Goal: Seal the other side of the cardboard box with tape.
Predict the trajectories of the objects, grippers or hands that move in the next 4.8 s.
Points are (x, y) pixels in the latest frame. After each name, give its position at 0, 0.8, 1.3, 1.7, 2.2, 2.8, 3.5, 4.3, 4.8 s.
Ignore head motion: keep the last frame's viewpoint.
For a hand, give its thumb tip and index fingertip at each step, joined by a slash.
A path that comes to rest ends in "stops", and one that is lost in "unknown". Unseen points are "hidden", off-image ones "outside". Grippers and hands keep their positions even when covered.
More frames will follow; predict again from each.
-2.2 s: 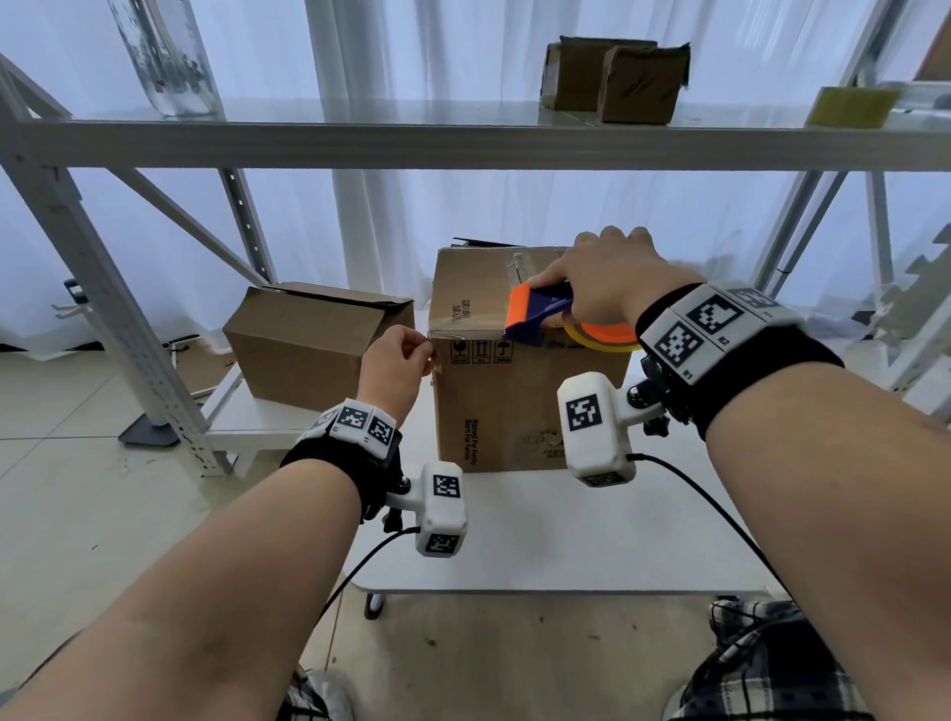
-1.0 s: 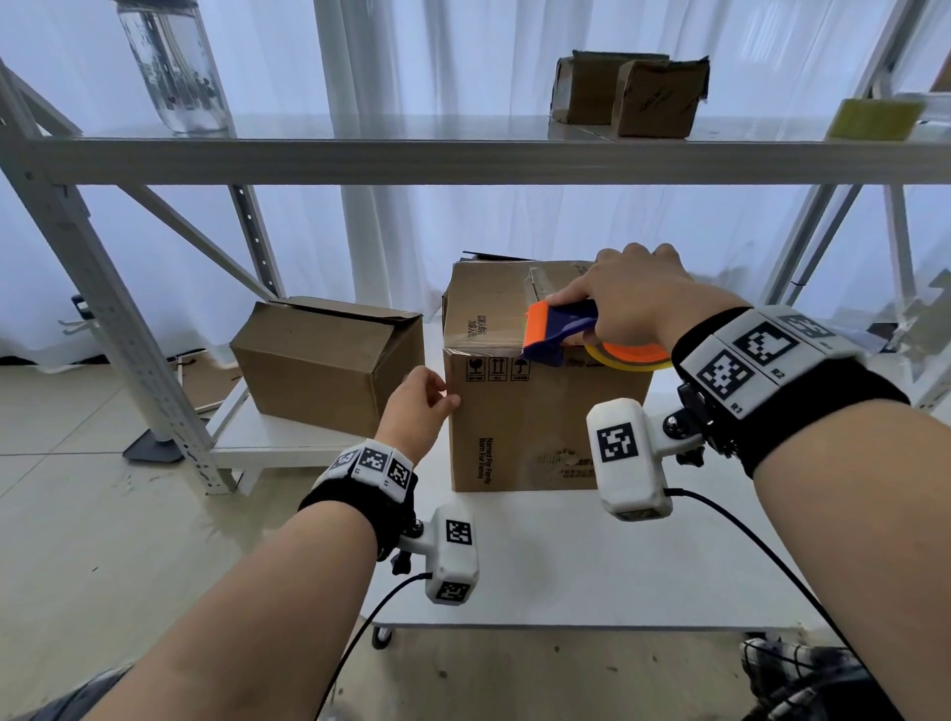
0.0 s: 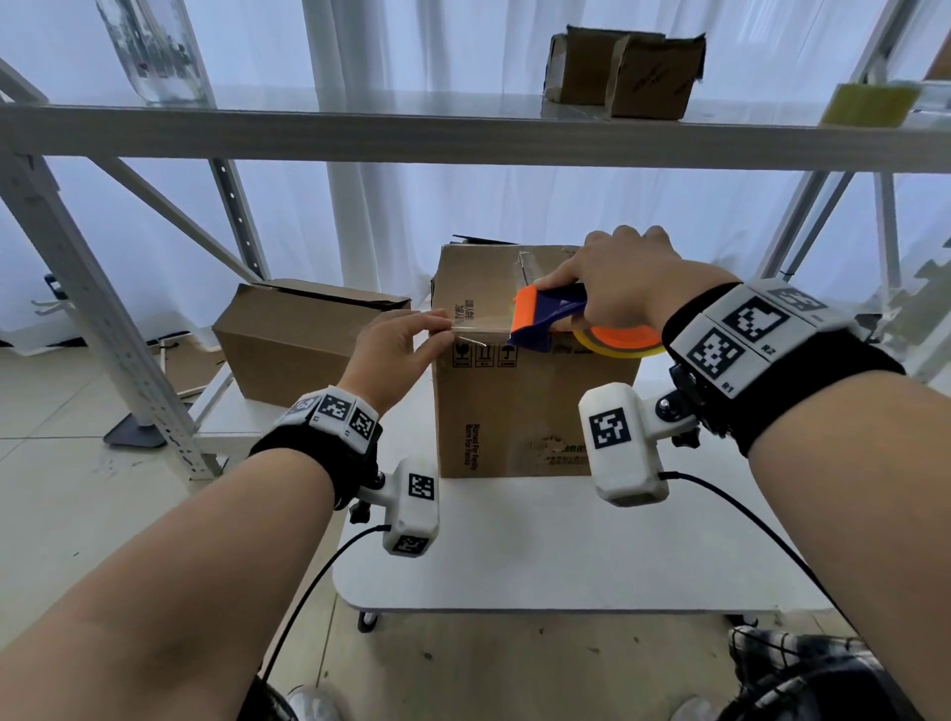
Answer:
orange and blue tape dispenser: (574, 317) (554, 309) (582, 314) (579, 314) (567, 314) (562, 316) (586, 317) (624, 323) (624, 333)
printed cardboard box with taped seams: (523, 364) (506, 359) (507, 359) (503, 358) (488, 353) (488, 361) (498, 364) stops
left hand: (447, 332)/(455, 318) (435, 334)/(455, 294) (452, 331)/(460, 289) (500, 349)/(497, 292) (466, 342)/(466, 304) (442, 332)/(456, 301) (456, 333)/(463, 310) (483, 339)/(484, 296) (523, 360)/(536, 305)
right hand: (549, 313)/(528, 281) (522, 310)/(501, 269) (566, 304)/(530, 275) (560, 305)/(524, 274) (548, 306)/(511, 277) (534, 310)/(509, 278) (561, 325)/(535, 270) (606, 331)/(575, 265) (602, 345)/(576, 278)

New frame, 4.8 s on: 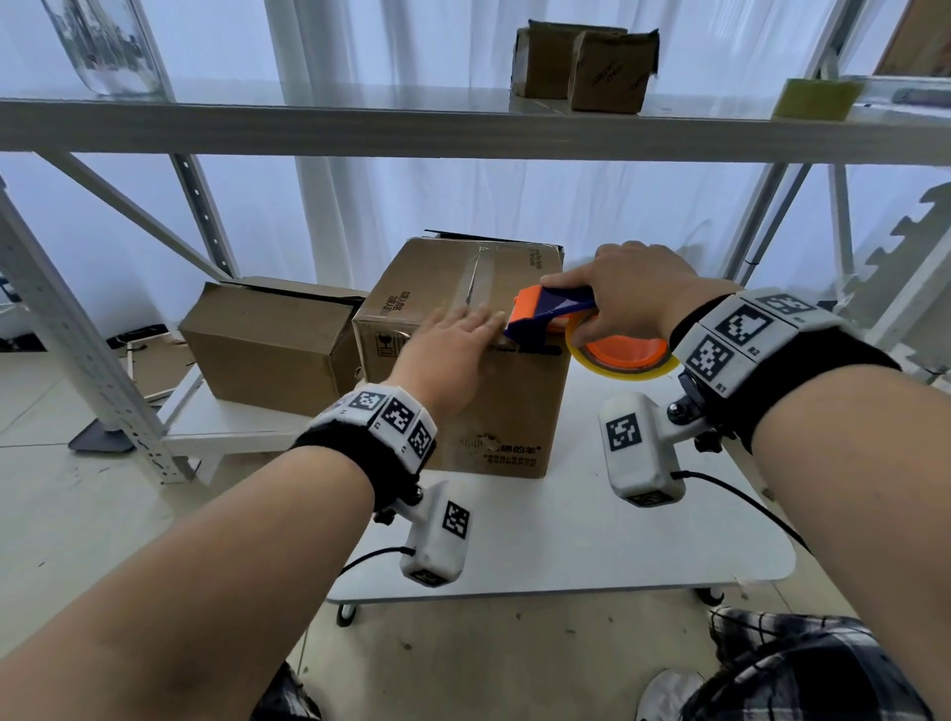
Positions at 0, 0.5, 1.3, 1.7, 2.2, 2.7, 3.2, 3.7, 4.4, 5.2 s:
orange and blue tape dispenser: (582, 323) (580, 325) (635, 331) (635, 336) (638, 323) (675, 318) (691, 329) (678, 332) (676, 340) (686, 345)
printed cardboard box with taped seams: (465, 354) (467, 354) (471, 351) (470, 352) (467, 346) (472, 347) (472, 347) (470, 348) (469, 342) (454, 338)
left hand: (488, 351)/(499, 297) (450, 351)/(428, 287) (509, 355)/(508, 297) (531, 363)/(523, 304) (516, 335)/(527, 295) (526, 336)/(524, 294) (553, 366)/(545, 305) (481, 359)/(453, 295) (565, 349)/(557, 296) (547, 347)/(558, 304)
right hand: (562, 334)/(536, 269) (563, 335)/(540, 271) (616, 335)/(595, 268) (611, 341)/(592, 275) (611, 329)/(593, 263) (657, 329)/(637, 260) (672, 340)/(648, 276) (657, 341)/(639, 278) (657, 347)/(641, 286) (671, 346)/(638, 299)

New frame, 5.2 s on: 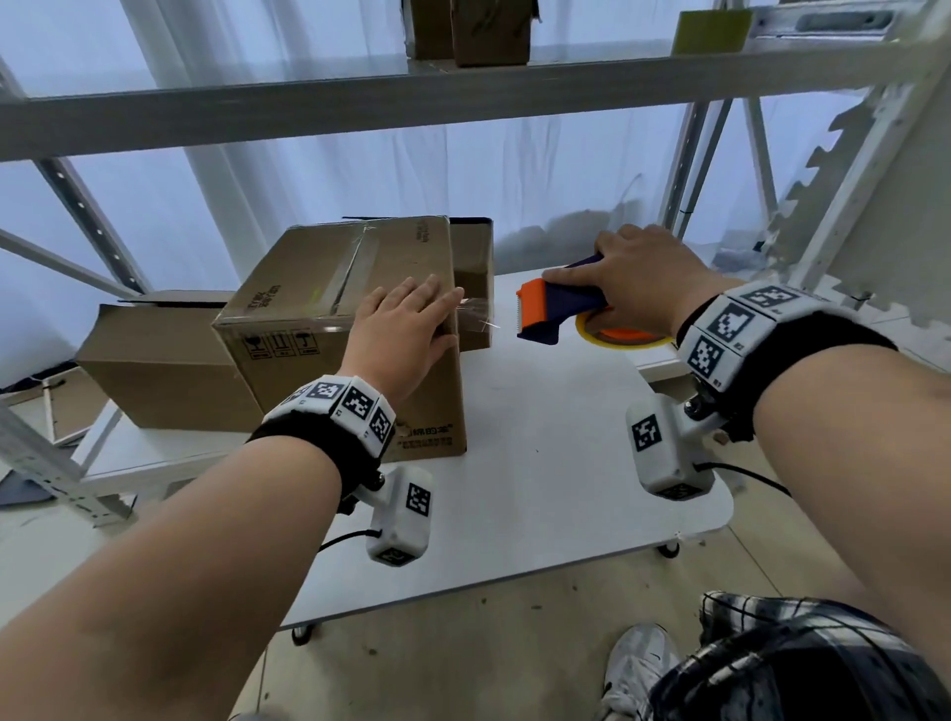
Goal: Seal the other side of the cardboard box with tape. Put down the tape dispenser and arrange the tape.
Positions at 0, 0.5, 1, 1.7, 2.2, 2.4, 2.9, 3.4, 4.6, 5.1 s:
orange and blue tape dispenser: (585, 309) (557, 324) (573, 355) (551, 378) (536, 402) (534, 422) (407, 481) stops
left hand: (454, 330)/(460, 282) (455, 329)/(460, 280) (455, 329)/(459, 282) (444, 332)/(446, 287) (445, 332)/(445, 286) (445, 331)/(445, 284) (438, 326)/(448, 269) (432, 345)/(426, 278) (413, 300)/(417, 275) (261, 313)/(279, 313)
right hand: (579, 311)/(541, 265) (571, 327)/(535, 286) (580, 354)/(550, 307) (544, 360)/(570, 326) (544, 388)/(574, 416) (531, 384)/(561, 363) (443, 353)/(481, 313) (493, 327)/(504, 327) (501, 283)/(488, 250) (285, 313)/(287, 303)

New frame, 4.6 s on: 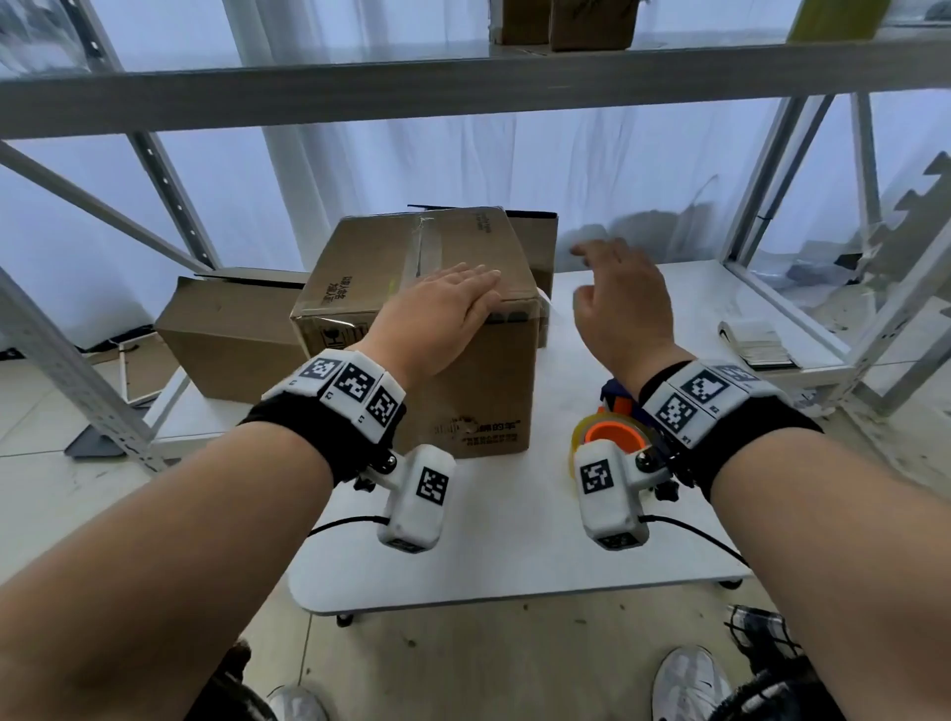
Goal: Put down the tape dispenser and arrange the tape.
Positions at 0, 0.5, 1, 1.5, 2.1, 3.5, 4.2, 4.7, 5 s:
printed cardboard box with taped seams: (425, 327) (434, 335) (430, 336) (433, 333) (420, 334) (419, 334) (415, 338) (411, 345) (423, 340)
left hand: (495, 294)/(498, 267) (342, 297)/(357, 298) (354, 336)/(352, 295) (371, 340)/(356, 301) (396, 318)/(384, 271) (379, 292)/(384, 273) (411, 317)/(405, 298) (451, 311)/(447, 290) (471, 322)/(472, 281)
right hand: (588, 282)/(575, 246) (366, 299)/(365, 288) (370, 332)/(360, 285) (386, 347)/(395, 286) (405, 351)/(413, 285) (397, 328)/(421, 292) (412, 306)/(430, 302) (447, 262)/(455, 291) (529, 242)/(534, 283)

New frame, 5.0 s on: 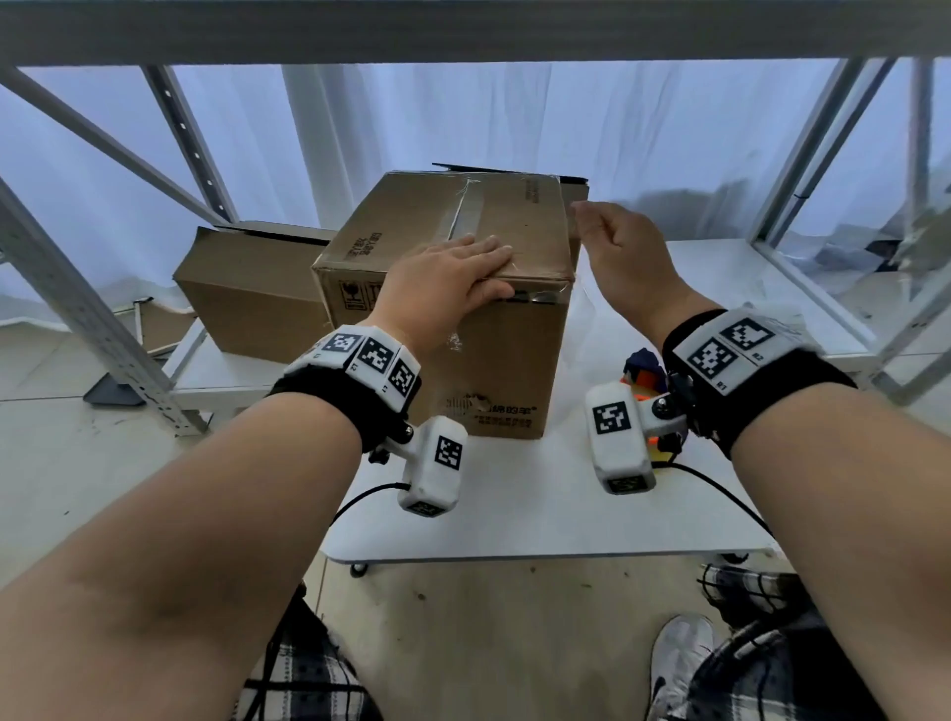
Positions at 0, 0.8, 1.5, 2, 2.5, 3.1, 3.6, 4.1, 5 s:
printed cardboard box with taped seams: (458, 300) (453, 288) (456, 288) (451, 291) (453, 290) (451, 292) (448, 293) (444, 292) (432, 287)
left hand: (510, 284)/(510, 242) (556, 268)/(554, 230) (567, 269)/(579, 247) (565, 269)/(579, 242) (558, 263)/(569, 231) (541, 254)/(558, 234) (521, 286)/(558, 233) (517, 300)/(553, 237) (478, 277)/(484, 233)
right hand: (577, 202)/(576, 246) (553, 311)/(587, 246) (609, 303)/(595, 297) (574, 318)/(565, 330) (610, 272)/(586, 269) (570, 279)/(571, 273) (551, 293)/(567, 280) (516, 288)/(563, 277) (492, 351)/(520, 317)

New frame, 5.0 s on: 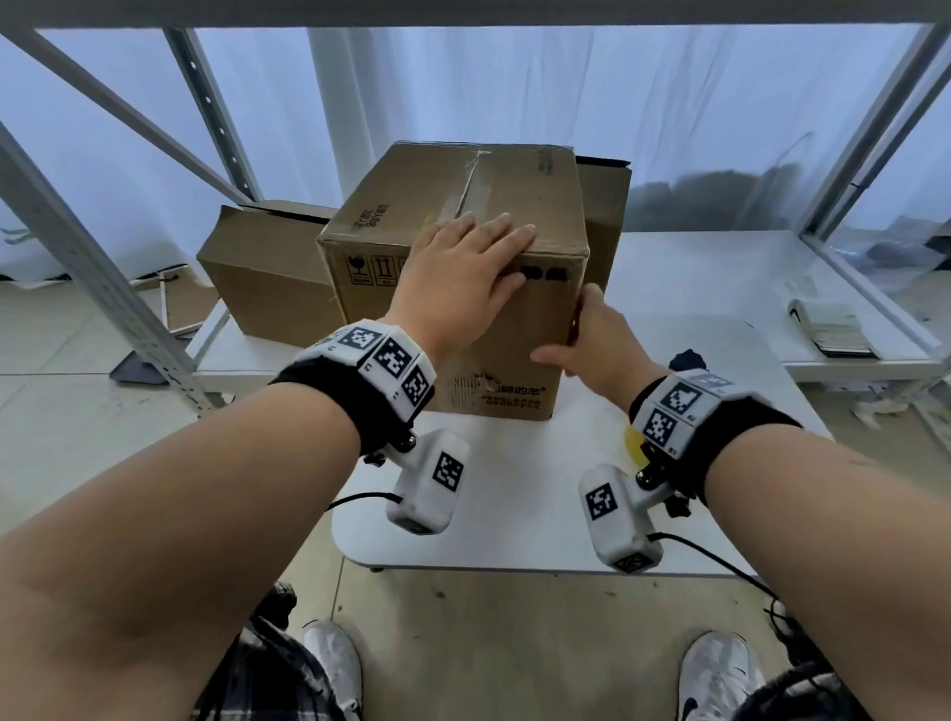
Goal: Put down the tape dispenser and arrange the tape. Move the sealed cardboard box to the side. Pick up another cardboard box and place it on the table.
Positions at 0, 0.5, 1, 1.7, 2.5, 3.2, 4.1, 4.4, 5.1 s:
printed cardboard box with taped seams: (467, 277) (481, 283) (441, 313) (400, 341) (175, 372) (156, 410) (220, 425) (245, 412) (245, 412)
plain brown cardboard box: (270, 272) (270, 272) (270, 272) (270, 272) (270, 272) (270, 272) (270, 272) (270, 272) (322, 273)
left hand: (519, 267)/(527, 219) (437, 243)/(420, 225) (410, 246)/(412, 227) (296, 239)/(263, 273) (122, 331)/(47, 324) (103, 379)/(27, 388) (199, 378)/(157, 367) (255, 312)/(221, 292) (282, 264)/(253, 249)
right hand: (528, 348)/(559, 311) (610, 219)/(608, 247) (538, 211)/(561, 219) (507, 232)/(522, 279) (247, 338)/(272, 344) (205, 384)/(253, 371) (290, 356)/(305, 365) (341, 285)/(351, 266) (324, 289)/(348, 246)

